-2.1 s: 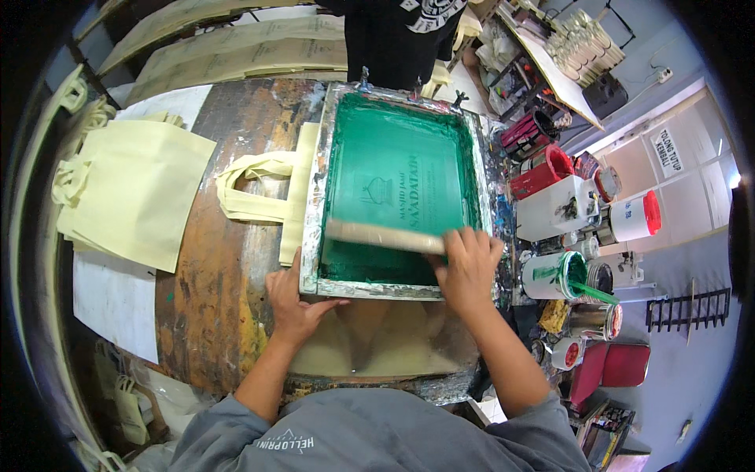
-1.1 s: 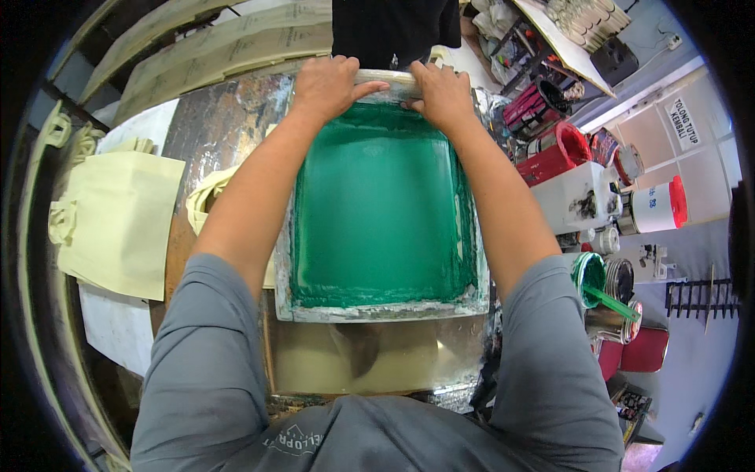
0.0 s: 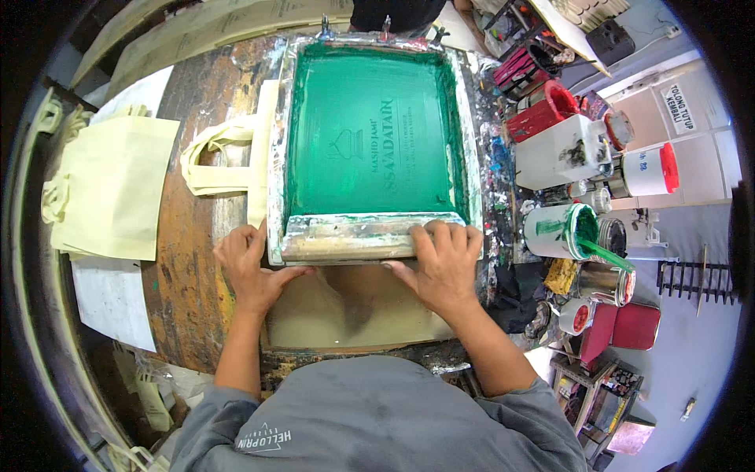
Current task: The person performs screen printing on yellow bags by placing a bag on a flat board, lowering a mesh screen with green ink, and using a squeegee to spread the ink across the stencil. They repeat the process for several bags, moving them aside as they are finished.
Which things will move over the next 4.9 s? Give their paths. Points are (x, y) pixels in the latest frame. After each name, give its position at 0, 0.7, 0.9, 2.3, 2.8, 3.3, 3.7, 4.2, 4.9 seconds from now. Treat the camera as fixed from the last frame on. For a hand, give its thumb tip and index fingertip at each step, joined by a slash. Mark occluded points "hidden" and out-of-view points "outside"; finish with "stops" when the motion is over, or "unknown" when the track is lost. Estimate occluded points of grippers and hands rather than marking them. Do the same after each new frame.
wooden squeegee: (368, 238) (375, 11) outside outside (370, 135) (368, 218) (358, 91) (367, 48) (375, 99)
screen frame with green ink: (373, 144) (353, 73) (350, 57) (379, 32) (374, 139) stops
yellow tote bag: (262, 153) (360, 156) (358, 150) (129, 40) (129, 40) hidden hidden hidden hidden
yellow tote bag: hidden (380, 254) (380, 254) (372, 161) (246, 163) stops
left hand: (305, 274)/(261, 225) (261, 191)/(244, 192) (232, 151)/(226, 152) (404, 265)/(388, 205) (305, 231)/(264, 178) (321, 263)/(268, 213) (319, 269)/(264, 215) (322, 174)/(280, 107) (364, 108)/(323, 98)
right hand: (397, 268)/(415, 235) (444, 21)/(513, 34) outside/(512, 12) outside/(504, 12) (433, 165)/(451, 121) (417, 233)/(428, 213) (404, 115)/(407, 94) (404, 68)/(412, 43) (405, 119)/(412, 91)

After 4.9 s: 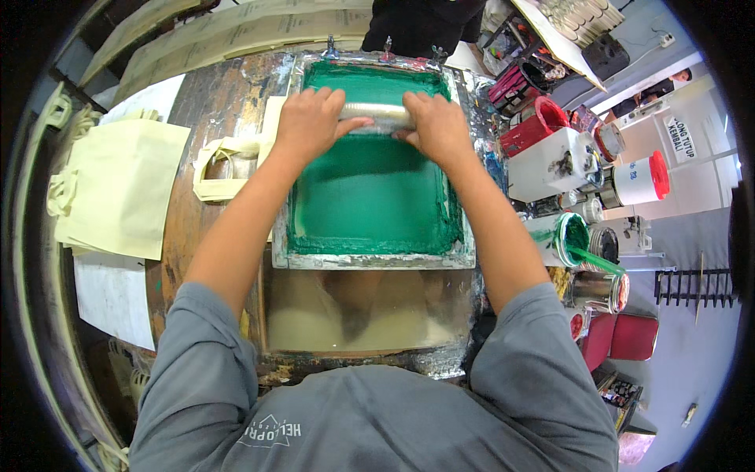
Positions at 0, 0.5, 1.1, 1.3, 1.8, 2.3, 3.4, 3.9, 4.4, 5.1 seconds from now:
wooden squeegee: (375, 116) (370, 208) (361, 220) (361, 76) outside outside outside (369, 105) (364, 217) (367, 75)
screen frame with green ink: (375, 163) (375, 163) (375, 141) (373, 132) (380, 44) (382, 34) (376, 38) (369, 133) (373, 158) (373, 158)
yellow tote bag: (271, 124) (271, 124) (271, 124) (271, 124) (369, 137) (367, 139) (209, 156) (209, 156) (209, 156) hidden
yellow tote bag: hidden hidden hidden (397, 220) (397, 220) (397, 220) (368, 168) (270, 168) stops
left hand: (365, 124)/(327, 113) (364, 238)/(333, 194) (292, 253)/(249, 207) (271, 187)/(220, 149) (307, 208)/(273, 179) (309, 196)/(317, 186) (412, 292)/(412, 232) (298, 187)/(256, 128) (324, 269)/(274, 215) (315, 262)/(252, 200)
right hand: (403, 135)/(410, 109) (403, 227)/(412, 199) (422, 234)/(430, 198) (439, 106)/(479, 82) outside outside outside/(495, 14) (430, 147)/(462, 97) (416, 245)/(422, 211) (406, 93)/(410, 65)

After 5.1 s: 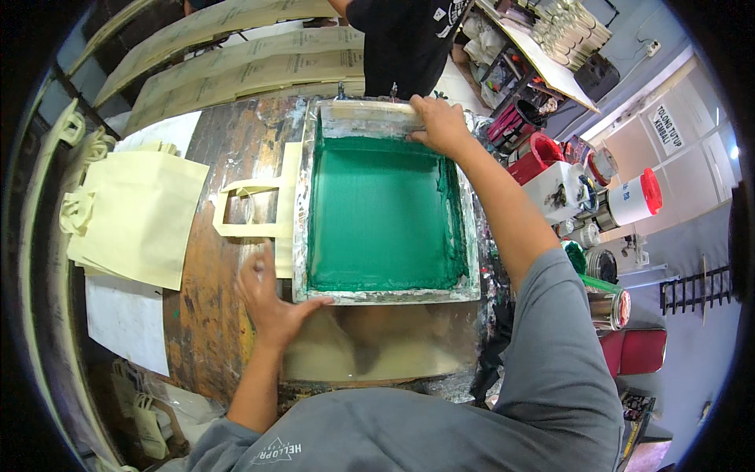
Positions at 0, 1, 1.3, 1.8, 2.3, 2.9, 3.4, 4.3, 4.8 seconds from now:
wooden squeegee: (375, 120) (386, 264) (371, 269) (377, 199) (385, 84) (403, 68) (406, 61) (398, 74) (395, 55)
screen frame with green ink: (385, 204) (385, 204) (385, 204) (382, 179) (370, 132) (400, 118) (401, 107) (390, 127) (362, 95)
yellow tote bag: (288, 210) (288, 210) (288, 210) (288, 210) (375, 205) (254, 160) (188, 146) (188, 146) hidden
yellow tote bag: (139, 216) (139, 216) (139, 216) (139, 216) (139, 216) (139, 216) (139, 216) (378, 207) (369, 212)
left hand: (332, 298)/(273, 240) (395, 268)/(355, 253) (348, 301)/(310, 258) (297, 255)/(258, 219) (319, 266)/(303, 240) (158, 157)/(160, 140) (165, 285)/(161, 257) (438, 296)/(435, 243) (450, 309)/(442, 243)
right hand: (411, 137)/(415, 110) (415, 266)/(414, 242) (408, 287)/(418, 266) (419, 225)/(466, 192) (451, 98)/(498, 107) (471, 73)/(509, 85) (468, 79)/(503, 88) (443, 81)/(492, 91) (440, 46)/(489, 85)

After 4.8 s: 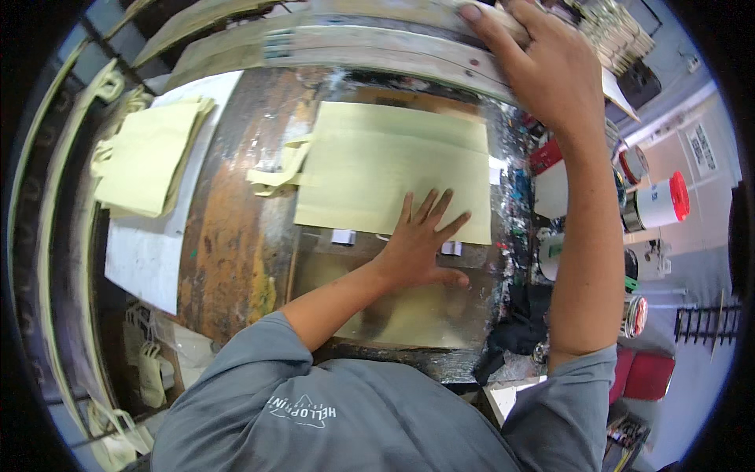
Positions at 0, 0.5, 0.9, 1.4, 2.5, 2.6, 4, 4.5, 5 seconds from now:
wooden squeegee: (419, 12) (408, 172) (405, 194) (415, 81) (395, 204) (392, 209) (431, 34) (459, 39) (466, 37)
screen frame with green ink: (395, 57) (413, 157) (412, 159) (412, 159) (412, 159) (412, 159) (416, 78) (424, 78) (429, 71)
yellow tote bag: (395, 171) (316, 153) (316, 153) (316, 153) (316, 153) (316, 153) (317, 154) (237, 109) (237, 109)
left hand: (465, 279)/(464, 211) (357, 251)/(311, 195) (357, 270)/(313, 211) (368, 236)/(323, 164) (388, 229)/(361, 180) (377, 238)/(348, 186) (215, 143)/(230, 127) (168, 172)/(145, 161) (185, 168)/(170, 162)
right hand: (457, 4)/(509, 46) (447, 206)/(466, 168) (442, 212)/(453, 195) (441, 104)/(454, 82) (426, 229)/(443, 204) (425, 234)/(441, 207) (499, 37)/(529, 46) (523, 40)/(545, 57) (527, 40)/(547, 54)

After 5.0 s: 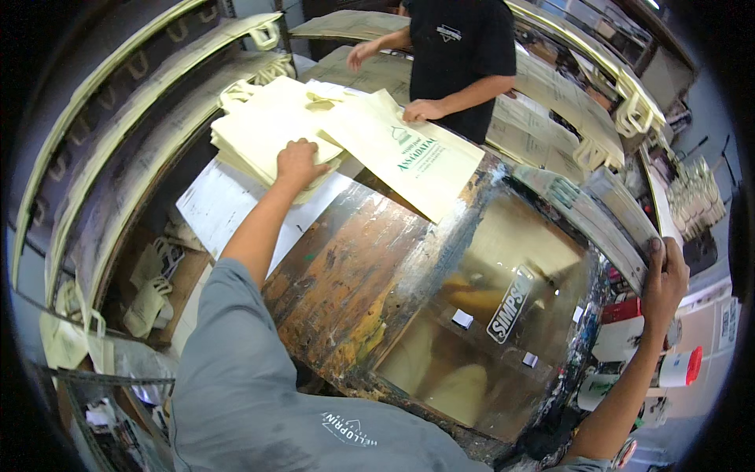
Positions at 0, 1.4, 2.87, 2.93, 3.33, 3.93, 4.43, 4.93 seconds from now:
screen frame with green ink: (584, 222) (580, 229) (588, 229) (586, 223) (586, 220) (590, 228) (587, 218) (567, 223)
bunch of yellow tote bags: (274, 130) (289, 117) (512, 285) (511, 284) (512, 280) (493, 281) (508, 281) (464, 239)
left hand: (328, 169)/(314, 153) (307, 125)/(304, 127) (506, 384)/(522, 339) (503, 384)/(521, 340) (515, 370)/(536, 328) (514, 231)/(509, 203) (510, 336)/(520, 312) (527, 306)/(531, 269)
right hand: (658, 241)/(660, 248) (646, 240)/(655, 247) (650, 226)/(651, 262) (650, 225)/(651, 263) (650, 217)/(647, 247) (652, 215)/(645, 244) (654, 219)/(650, 247) (634, 240)/(645, 254)

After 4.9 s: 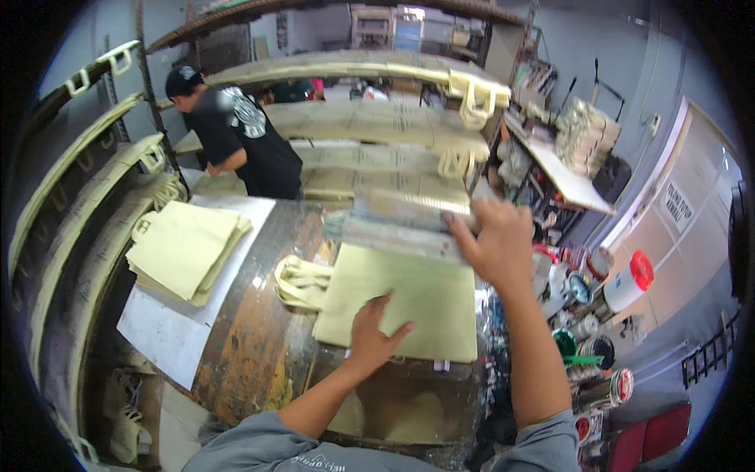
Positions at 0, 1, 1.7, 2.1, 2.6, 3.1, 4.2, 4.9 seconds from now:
wooden squeegee: (415, 211) (406, 311) (398, 326) (400, 270) (399, 236) (402, 239) (415, 221) (412, 237)
screen frame with green ink: (401, 238) (403, 295) (411, 297) stops
left hand: (406, 322)/(393, 290) (369, 364)/(336, 324) (364, 366)/(331, 327) (358, 373)/(326, 333) (355, 369)/(322, 330) (359, 369)/(327, 331) (357, 378)/(332, 335) (413, 247)/(395, 229)
right hand: (451, 220)/(478, 223) (436, 332)/(443, 307) (429, 348)/(435, 330) (429, 290)/(432, 268) (424, 256)/(427, 230) (428, 256)/(430, 230) (435, 243)/(444, 223) (429, 259)/(430, 229)

